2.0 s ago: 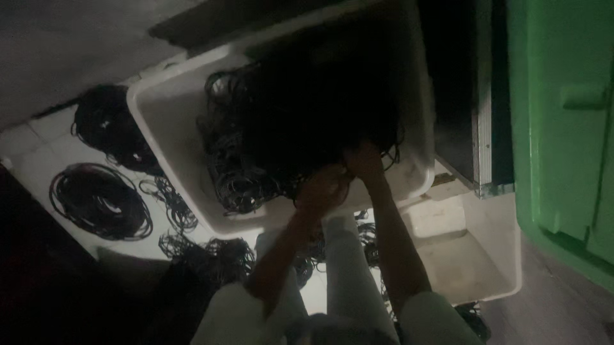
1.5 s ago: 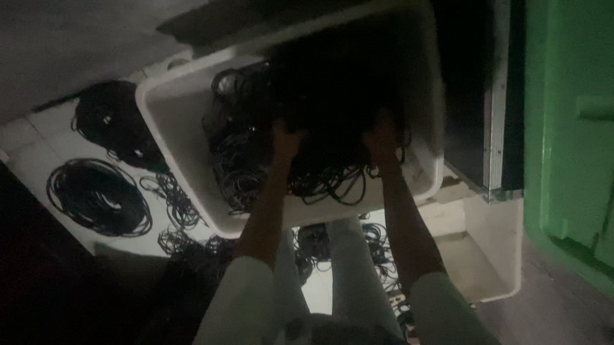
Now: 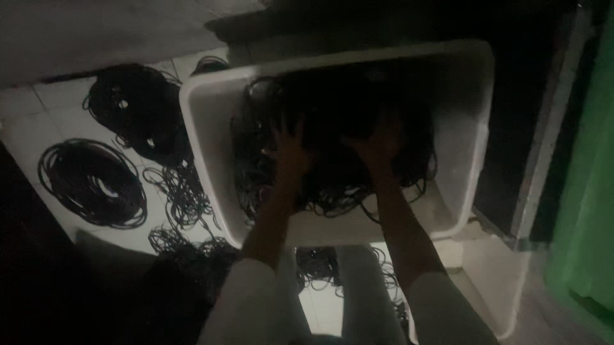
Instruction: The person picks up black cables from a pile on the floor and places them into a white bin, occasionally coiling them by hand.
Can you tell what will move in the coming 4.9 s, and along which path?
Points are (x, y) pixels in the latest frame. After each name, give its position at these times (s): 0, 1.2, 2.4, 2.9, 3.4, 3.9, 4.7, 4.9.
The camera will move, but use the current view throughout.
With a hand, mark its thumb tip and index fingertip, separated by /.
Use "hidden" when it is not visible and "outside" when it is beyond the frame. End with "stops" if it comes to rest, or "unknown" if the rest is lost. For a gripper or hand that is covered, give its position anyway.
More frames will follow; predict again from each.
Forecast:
large black cable bundle: (347, 139) (355, 130) (364, 118) (269, 208) stops
left hand: (325, 147)/(305, 113) (297, 163)/(266, 150) (371, 185)/(359, 147) (345, 236)/(344, 221) outside outside outside outside
right hand: (337, 135)/(379, 99) (297, 175)/(305, 148) (378, 159)/(395, 152) (377, 229)/(401, 193) outside unknown

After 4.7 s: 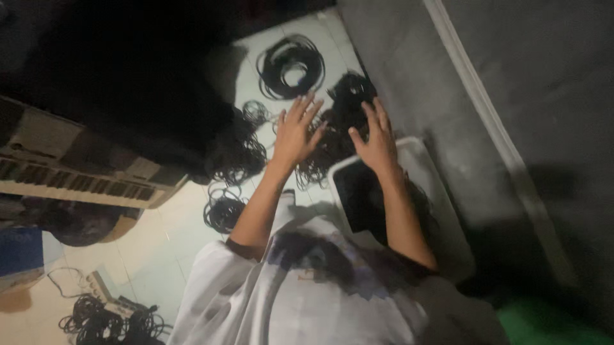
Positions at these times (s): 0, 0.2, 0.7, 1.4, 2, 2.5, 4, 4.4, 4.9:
small black cable coil: hidden hidden hidden hidden (251, 75) (251, 75) (255, 93) (248, 95) (238, 96)
left hand: (324, 127)/(321, 100) (293, 114)/(288, 84) (238, 72)/(228, 42) (222, 59)/(213, 37) (251, 110)/(246, 98) (273, 147)/(270, 136) (259, 118)/(255, 110) (246, 106)/(249, 107) (226, 81)/(235, 84)
right hand: (352, 130)/(366, 102) (317, 109)/(327, 80) (262, 66)/(268, 39) (245, 53)/(247, 29) (263, 96)/(264, 82) (284, 140)/(287, 133) (265, 111)/(268, 116) (265, 100)/(268, 103) (270, 104)/(270, 107)

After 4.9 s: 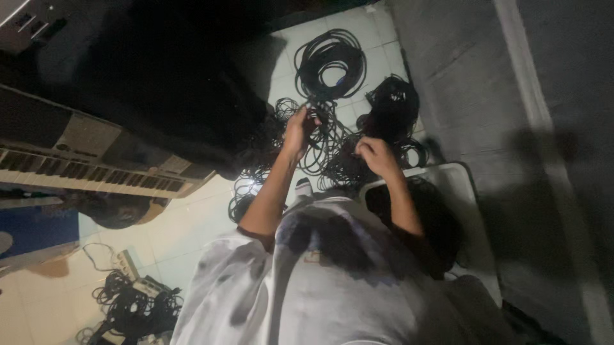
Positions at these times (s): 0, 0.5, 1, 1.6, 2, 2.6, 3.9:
small black cable coil: (317, 129) (338, 148) (338, 150) (301, 126) (319, 130) (322, 129) (338, 133)
left hand: (303, 107)/(313, 112) (340, 154)/(344, 152) (325, 144)/(320, 147) (313, 133)/(306, 131) (325, 136)/(319, 133) (324, 127)/(317, 126) (326, 148)/(325, 120)
right hand: (360, 145)/(358, 148) (358, 130)/(346, 129) (350, 149)/(345, 155) (348, 179)/(349, 181) (328, 147)/(328, 133) (339, 143)/(345, 132) (349, 142)/(346, 136)

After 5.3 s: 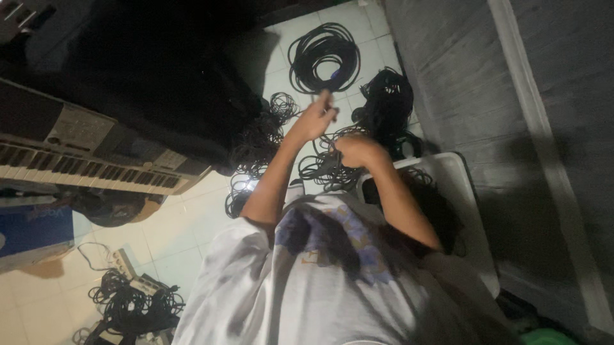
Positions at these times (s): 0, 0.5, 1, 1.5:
small black cable coil: (334, 149) (331, 136) (330, 135) (338, 126)
left hand: (335, 110)/(330, 107) (340, 103)/(341, 135) (326, 102)/(338, 134) (336, 139)/(338, 115)
right hand: (347, 156)/(339, 154) (348, 139)/(345, 117) (340, 146)/(340, 137) (343, 138)/(346, 134)

